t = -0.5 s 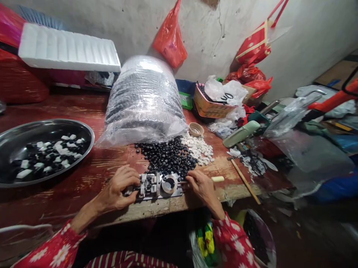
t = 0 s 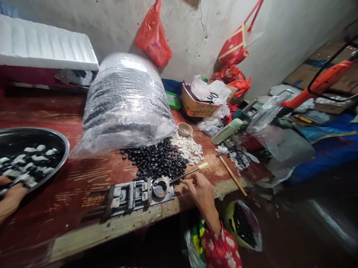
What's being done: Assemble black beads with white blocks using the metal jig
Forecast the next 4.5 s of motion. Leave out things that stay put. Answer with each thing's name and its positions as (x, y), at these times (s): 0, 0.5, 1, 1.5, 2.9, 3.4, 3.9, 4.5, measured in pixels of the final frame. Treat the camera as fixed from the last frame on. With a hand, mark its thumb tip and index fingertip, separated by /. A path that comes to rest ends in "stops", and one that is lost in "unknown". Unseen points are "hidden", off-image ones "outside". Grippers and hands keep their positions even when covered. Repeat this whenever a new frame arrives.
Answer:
pile of black beads: (157, 160) (157, 160) (159, 157) (155, 159) (147, 161) (146, 160) (143, 158) (141, 156)
right hand: (186, 176)/(189, 178) (181, 184)/(188, 177) (181, 171)/(187, 160) (171, 169)/(172, 152) (185, 192)/(189, 186) (183, 181)/(184, 177) (187, 175)/(184, 171) (186, 187)/(185, 186)

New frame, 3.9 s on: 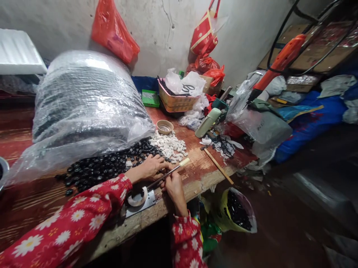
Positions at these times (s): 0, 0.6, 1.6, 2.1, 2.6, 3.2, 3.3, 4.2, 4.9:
left hand: (162, 175)/(168, 169) (143, 167)/(146, 166) (159, 174)/(161, 172) (143, 169)/(144, 172) (154, 159)/(160, 151) (132, 164)/(137, 162) (129, 164)/(134, 162) (93, 184)/(97, 176) (69, 218)/(75, 207)
right hand: (166, 175)/(164, 171) (165, 188)/(165, 187) (182, 178)/(179, 179) (172, 163)/(169, 162) (160, 159)/(160, 154) (139, 169)/(136, 162) (138, 169)/(136, 162) (143, 170)/(140, 168) (144, 173)/(141, 174)

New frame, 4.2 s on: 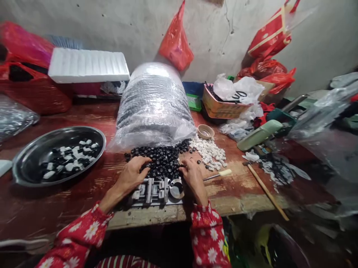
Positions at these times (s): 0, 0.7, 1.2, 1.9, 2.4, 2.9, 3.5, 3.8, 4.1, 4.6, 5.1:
left hand: (148, 167)/(150, 161) (134, 186)/(137, 180) (136, 191)/(144, 188) (139, 197)/(142, 190) stops
right hand: (182, 168)/(180, 164) (183, 170)/(180, 171) (170, 180)/(168, 181) (156, 192)/(158, 192) (159, 193)/(158, 192) (158, 192)/(157, 195) (157, 192)/(156, 194) (161, 195)/(157, 193) (158, 193)/(157, 193) (161, 195)/(158, 196) (162, 198)/(161, 202)

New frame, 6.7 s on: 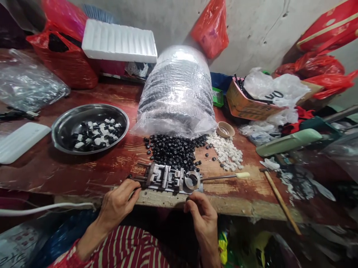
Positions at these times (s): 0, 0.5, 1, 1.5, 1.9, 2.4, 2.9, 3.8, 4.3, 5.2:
left hand: (138, 188)/(140, 187) (136, 189)/(140, 187) (128, 179)/(135, 172) (135, 162)/(136, 161) (148, 155)/(150, 152) (153, 165)/(155, 161) (158, 170)/(160, 169) (158, 175)/(160, 170) (158, 176)/(161, 168) (157, 175)/(161, 167)
right hand: (190, 200)/(189, 200) (186, 193)/(185, 186) (185, 192)/(184, 187) (190, 185)/(189, 180) (188, 180)/(185, 174) (182, 174)/(175, 172) (176, 174)/(173, 174) (175, 173)/(172, 174) (198, 157)/(194, 157) (194, 160)/(192, 155)

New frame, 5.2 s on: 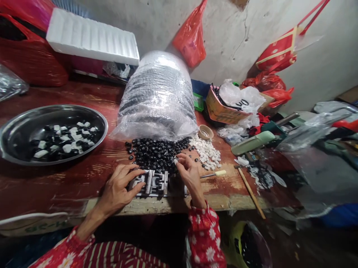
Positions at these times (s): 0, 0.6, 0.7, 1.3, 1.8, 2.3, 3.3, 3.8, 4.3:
small white block: (176, 162) (150, 183) (151, 183) hidden hidden hidden hidden hidden hidden
small white block: hidden hidden hidden hidden (168, 152) (151, 170) (154, 175) hidden hidden
left hand: (141, 182)/(144, 172) (141, 184)/(145, 174) (141, 185)/(145, 175) (144, 185)/(147, 177) (143, 183)/(146, 175) (142, 183)/(145, 175) (146, 177)/(150, 173) (148, 175)/(151, 173) (146, 177)/(149, 171)
right hand: (178, 163)/(176, 158) (151, 188)/(148, 187) (151, 188)/(149, 186) (169, 157)/(166, 157) (170, 150)/(170, 153) (158, 168)/(156, 172) (156, 176)/(154, 180) (164, 170)/(161, 172) (201, 164)/(200, 168)

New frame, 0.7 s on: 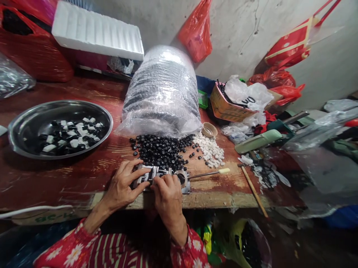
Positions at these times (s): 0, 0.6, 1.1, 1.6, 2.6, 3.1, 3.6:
small white block: hidden hidden (172, 149) (156, 167) (158, 171) hidden hidden
left hand: (145, 180)/(150, 171) (148, 180)/(152, 173) (148, 179)/(151, 171) (147, 178)/(150, 171) (150, 173)/(154, 169) (153, 171)/(156, 169) (150, 172)/(153, 167)
right hand: (155, 183)/(153, 182) (173, 154)/(170, 154) (173, 147)/(173, 149) (162, 165)/(161, 168) (161, 172)/(158, 176) (168, 166)/(165, 168) (205, 162)/(203, 166)

